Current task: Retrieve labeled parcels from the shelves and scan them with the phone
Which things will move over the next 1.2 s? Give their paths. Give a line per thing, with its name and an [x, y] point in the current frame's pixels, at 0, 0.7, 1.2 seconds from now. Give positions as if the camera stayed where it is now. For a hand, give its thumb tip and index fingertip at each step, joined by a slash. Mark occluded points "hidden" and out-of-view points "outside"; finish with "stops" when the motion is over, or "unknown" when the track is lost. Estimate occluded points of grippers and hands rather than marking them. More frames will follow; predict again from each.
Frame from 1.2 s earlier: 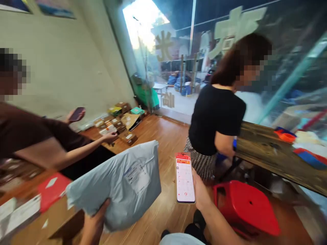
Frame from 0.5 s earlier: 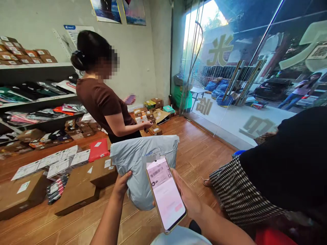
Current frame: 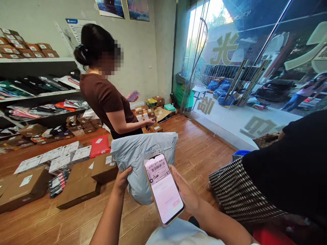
smartphone: [164, 189] [165, 186] [162, 177]
right hand: [172, 170]/[161, 170] [171, 184]/[164, 168] [165, 172]/[161, 165]

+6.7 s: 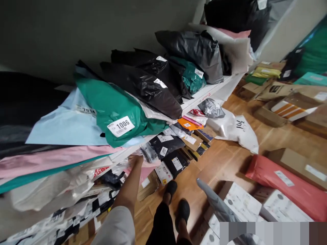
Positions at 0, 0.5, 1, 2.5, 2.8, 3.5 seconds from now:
gray-blue plastic mailer: hidden [203, 215] outside hidden hidden hidden
pink plastic mailer: [146, 165] [139, 185] outside outside outside outside
left hand: [143, 153]/[137, 153] [138, 193]/[137, 184] outside outside outside outside

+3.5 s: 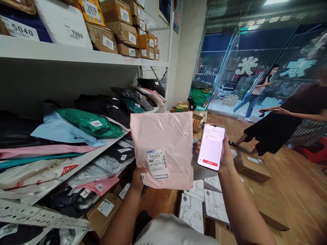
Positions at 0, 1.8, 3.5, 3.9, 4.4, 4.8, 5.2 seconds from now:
smartphone: [212, 146] [221, 182] [212, 192] [212, 190] [208, 187] [205, 186] [210, 186]
gray-blue plastic mailer: [197, 167] [177, 174] [174, 183] [179, 183] [192, 163] [190, 162] [182, 183]
pink plastic mailer: [162, 150] [158, 144] [158, 151] [161, 151] [166, 156] [164, 154] [164, 152]
left hand: [147, 170]/[149, 158] [158, 155]/[149, 152] [158, 165]/[151, 162] [162, 164]/[154, 160] stops
right hand: [226, 136]/[202, 139] [223, 193]/[222, 176] [221, 182]/[213, 182] [218, 180]/[214, 182] [217, 194]/[211, 182] [211, 199]/[208, 180] [209, 199]/[215, 178]

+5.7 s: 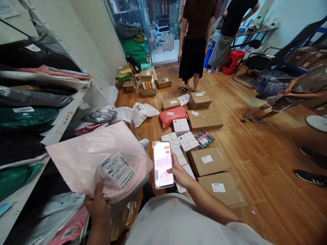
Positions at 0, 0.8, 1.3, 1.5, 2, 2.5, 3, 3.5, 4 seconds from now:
smartphone: [163, 165] [162, 164] [165, 165] [164, 164] [166, 161] [162, 185] outside outside hidden
gray-blue plastic mailer: [137, 187] [137, 186] [137, 185] [138, 185] [135, 189] [126, 212] outside outside hidden
pink plastic mailer: [101, 162] [101, 161] [103, 160] [105, 160] [106, 159] [99, 176] [81, 242] outside outside
left hand: [103, 180]/[95, 179] [103, 178]/[95, 178] [105, 176]/[97, 175] [107, 174]/[98, 174] [106, 176]/[101, 175] [94, 197]/[91, 192] outside outside outside
right hand: [168, 173]/[168, 150] [161, 180]/[167, 150] [168, 154]/[164, 155] [170, 153]/[164, 154] [171, 150]/[165, 151] [165, 176]/[162, 171] outside outside unknown

